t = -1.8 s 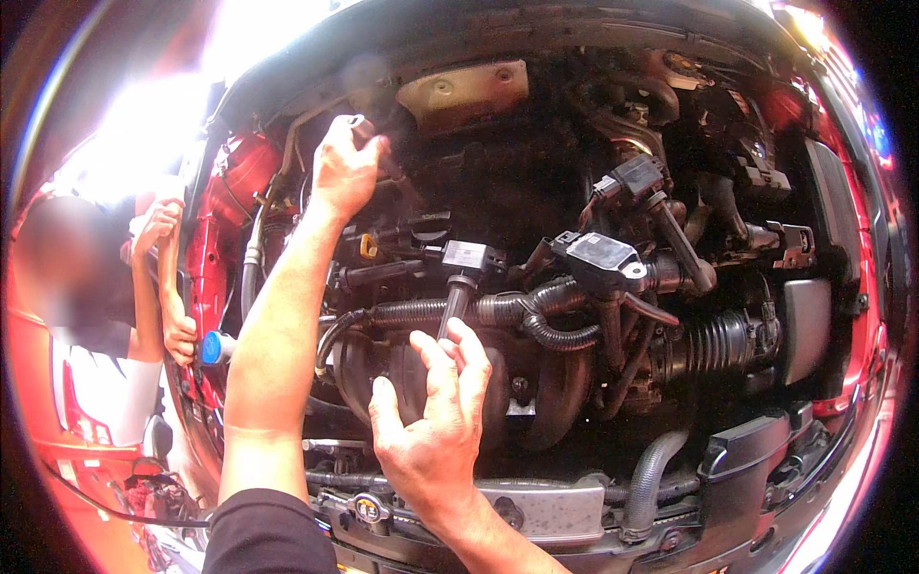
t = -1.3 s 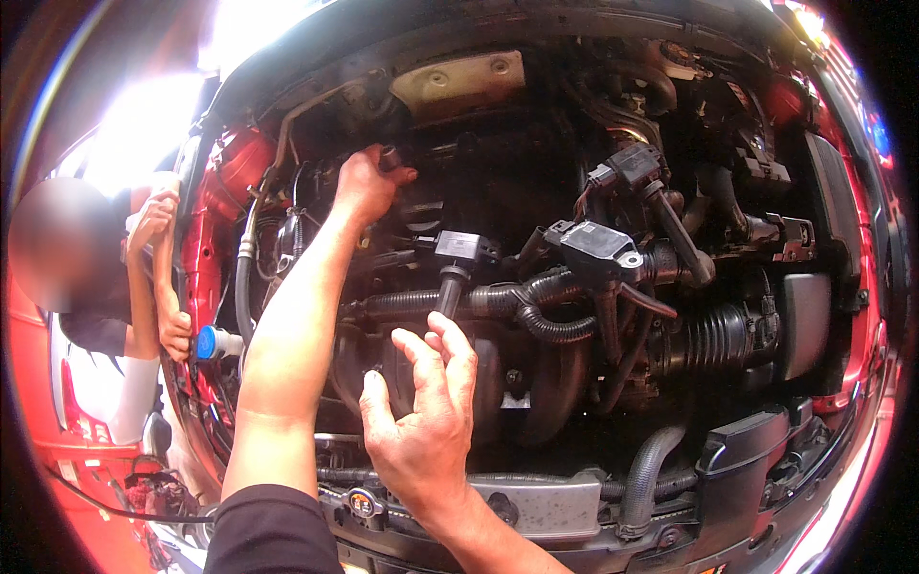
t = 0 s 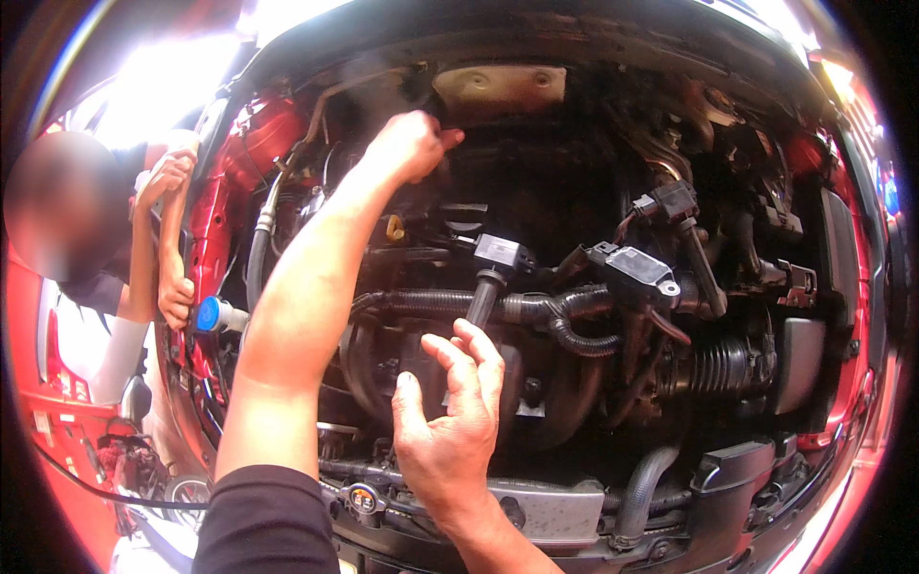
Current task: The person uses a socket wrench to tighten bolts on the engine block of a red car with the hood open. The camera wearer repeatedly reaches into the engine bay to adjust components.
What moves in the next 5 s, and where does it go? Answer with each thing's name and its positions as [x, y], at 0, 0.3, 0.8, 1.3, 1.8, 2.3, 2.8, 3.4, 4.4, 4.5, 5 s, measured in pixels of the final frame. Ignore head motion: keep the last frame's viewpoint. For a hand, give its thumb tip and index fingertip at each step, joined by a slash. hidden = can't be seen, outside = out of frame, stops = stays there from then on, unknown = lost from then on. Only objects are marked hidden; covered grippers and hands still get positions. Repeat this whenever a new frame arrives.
metal spark plug socket with extension bar: [441, 161] [442, 167] [440, 174] [433, 173] [440, 178] [444, 177] [436, 172] [443, 183] hidden hidden [338, 174]
left hand: [455, 141]/[428, 148] [444, 151]/[443, 145] [456, 143]/[437, 147] [444, 168]/[413, 162] [439, 175]/[423, 160] [446, 169]/[424, 167] [425, 164]/[419, 159] [457, 160]/[437, 152] [477, 107]/[480, 125] [476, 120]/[466, 122] [446, 293]/[438, 283]
right hand: [403, 383]/[426, 344] [405, 384]/[427, 346] [405, 385]/[425, 348] [402, 385]/[421, 347] [405, 382]/[423, 341] [406, 384]/[424, 343] [400, 386]/[418, 345] [402, 388]/[419, 349] [402, 404]/[412, 368] [403, 401]/[418, 363] [370, 249]/[357, 210]

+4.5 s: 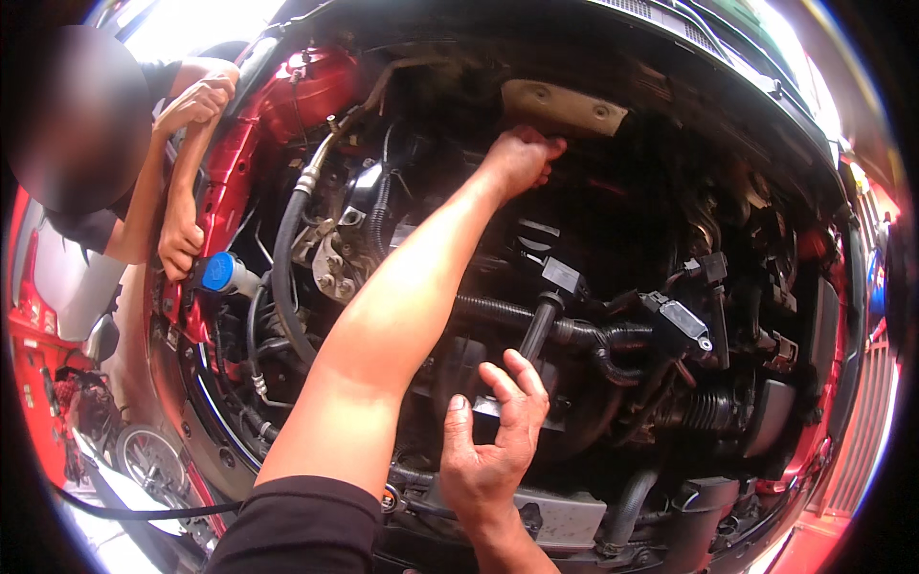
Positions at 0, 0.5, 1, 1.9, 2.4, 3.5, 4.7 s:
metal spark plug socket with extension bar: hidden [460, 166] [528, 199] [530, 177] [523, 188] [484, 162] [533, 172]
left hand: [564, 146]/[549, 143] [512, 305]/[506, 294] [527, 310]/[521, 296] [527, 307]/[519, 295] [527, 307]/[521, 294] [499, 301]/[510, 280] [513, 307]/[512, 290]
right hand: [464, 404]/[492, 371] [476, 253]/[475, 210] [541, 204]/[550, 185] [527, 115]/[527, 133] [519, 113]/[521, 137] [511, 176]/[508, 170] [514, 185]/[518, 162]

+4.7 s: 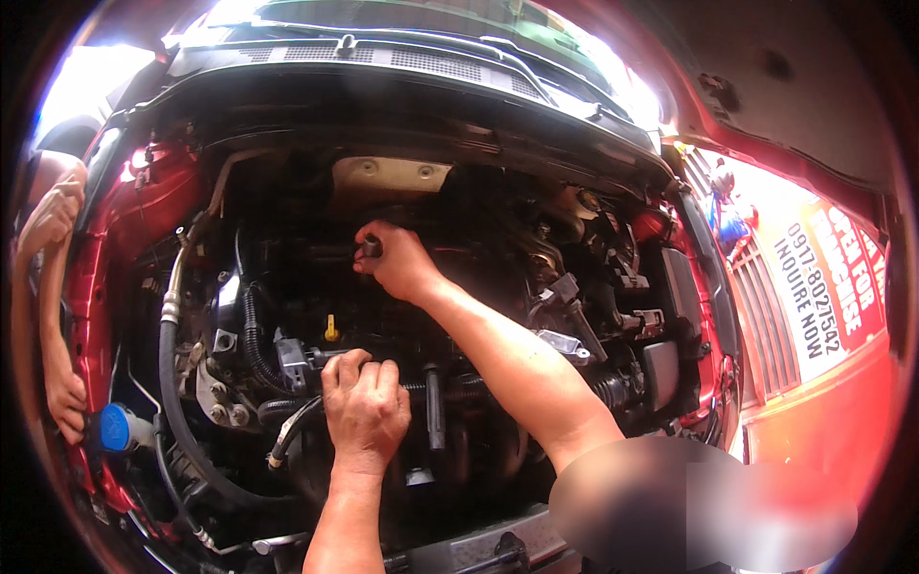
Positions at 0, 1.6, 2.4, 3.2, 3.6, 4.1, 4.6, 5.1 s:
metal spark plug socket with extension bar: [372, 250] [345, 256] [357, 213] hidden hidden hidden hidden hidden
left hand: [396, 385]/[390, 371] [399, 381]/[391, 363] [374, 199]/[355, 211] [385, 201]/[373, 222] [334, 193]/[330, 221] [387, 200]/[379, 219] [371, 199]/[367, 215] [335, 187]/[339, 182]
right hand: [357, 267]/[355, 242] [335, 350]/[357, 300] [372, 458]/[391, 425] [357, 448]/[363, 426] [380, 441]/[387, 423] [381, 445]/[387, 424] [398, 431]/[401, 414] [389, 427]/[396, 405]

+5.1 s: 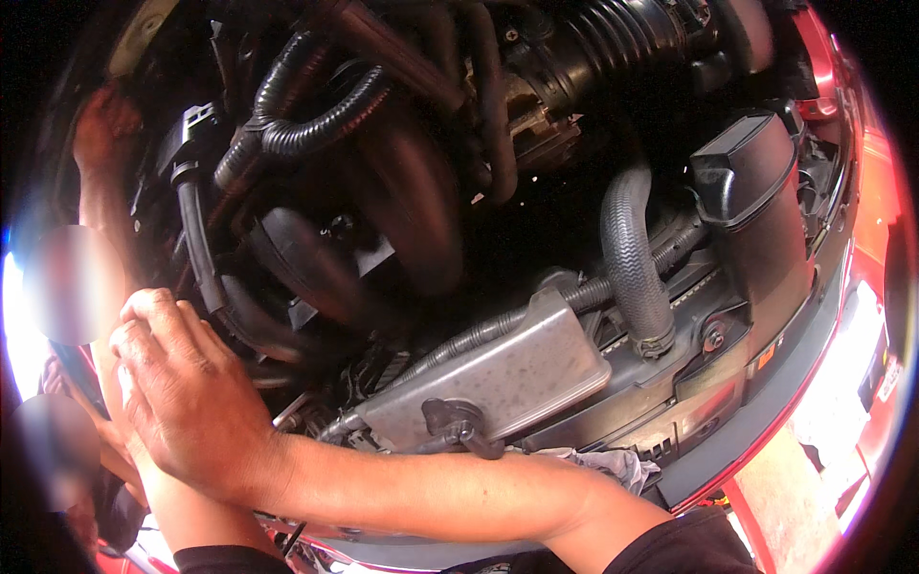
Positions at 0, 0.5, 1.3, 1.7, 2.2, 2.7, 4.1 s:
left hand: [114, 95]/[120, 83] [108, 94]/[117, 98] [95, 103]/[109, 88] [100, 97]/[109, 90] [95, 100]/[104, 97] [104, 99]/[115, 89] [128, 161]/[131, 147]
right hand: [129, 364]/[127, 324] [133, 361]/[131, 318] [127, 382]/[124, 326] [130, 359]/[127, 312] [126, 372]/[126, 313] [131, 368]/[126, 315] [152, 365]/[146, 339]

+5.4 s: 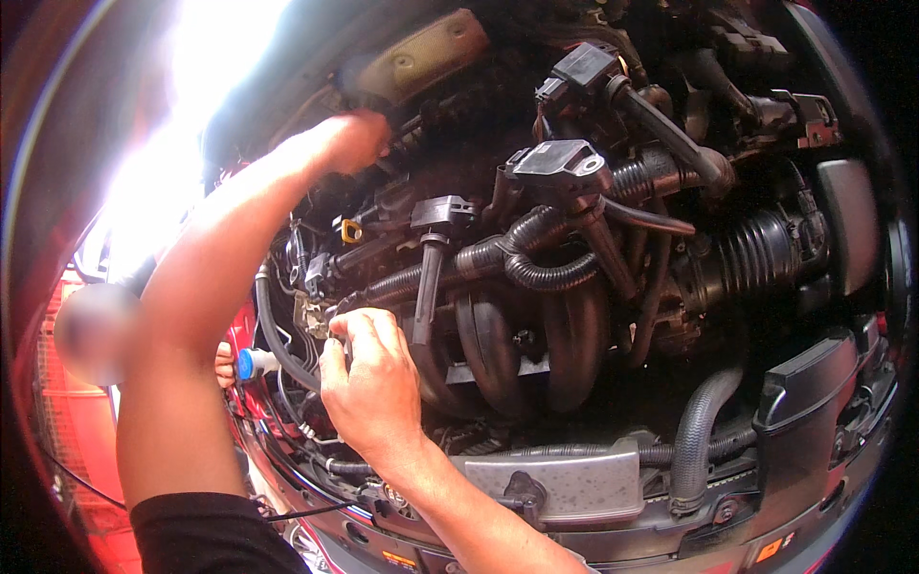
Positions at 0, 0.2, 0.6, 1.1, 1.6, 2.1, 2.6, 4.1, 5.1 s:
metal spark plug socket with extension bar: [385, 164] [393, 166] [389, 166] [386, 162] [380, 161] [385, 161] [392, 162] [373, 139] [367, 149]
left hand: [368, 164]/[369, 155] [395, 162]/[386, 150] [385, 157]/[369, 152] [369, 156]/[371, 147] [360, 147]/[367, 137] [377, 149]/[384, 137] [382, 168]/[367, 165] [371, 112]/[358, 98] [353, 113]/[342, 104]

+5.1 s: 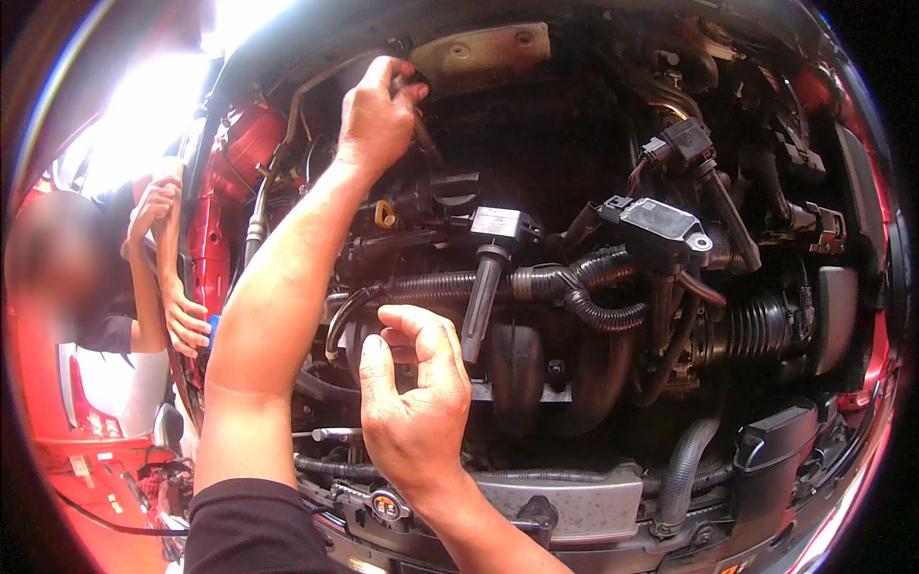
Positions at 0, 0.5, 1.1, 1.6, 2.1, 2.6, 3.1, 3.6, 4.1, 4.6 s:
metal spark plug socket with extension bar: [421, 129] [458, 248] [387, 230] [386, 241] [405, 248] [405, 268] [432, 240] [403, 120] [433, 124] [441, 154]
left hand: [420, 87]/[409, 72] [470, 123]/[493, 100] [363, 172]/[372, 156] [353, 158]/[372, 146] [392, 170]/[392, 167] [406, 179]/[405, 174] [455, 215]/[455, 178] [388, 80]/[377, 64] [448, 115]/[425, 110] [442, 137]/[437, 130]
right hand: [375, 344]/[386, 317] [412, 310]/[457, 270] [374, 307]/[404, 277] [376, 309]/[402, 276] [393, 309]/[420, 280] [392, 317]/[419, 280] [419, 317]/[458, 258] [413, 330]/[448, 282] [414, 328]/[439, 287] [414, 327]/[433, 289]

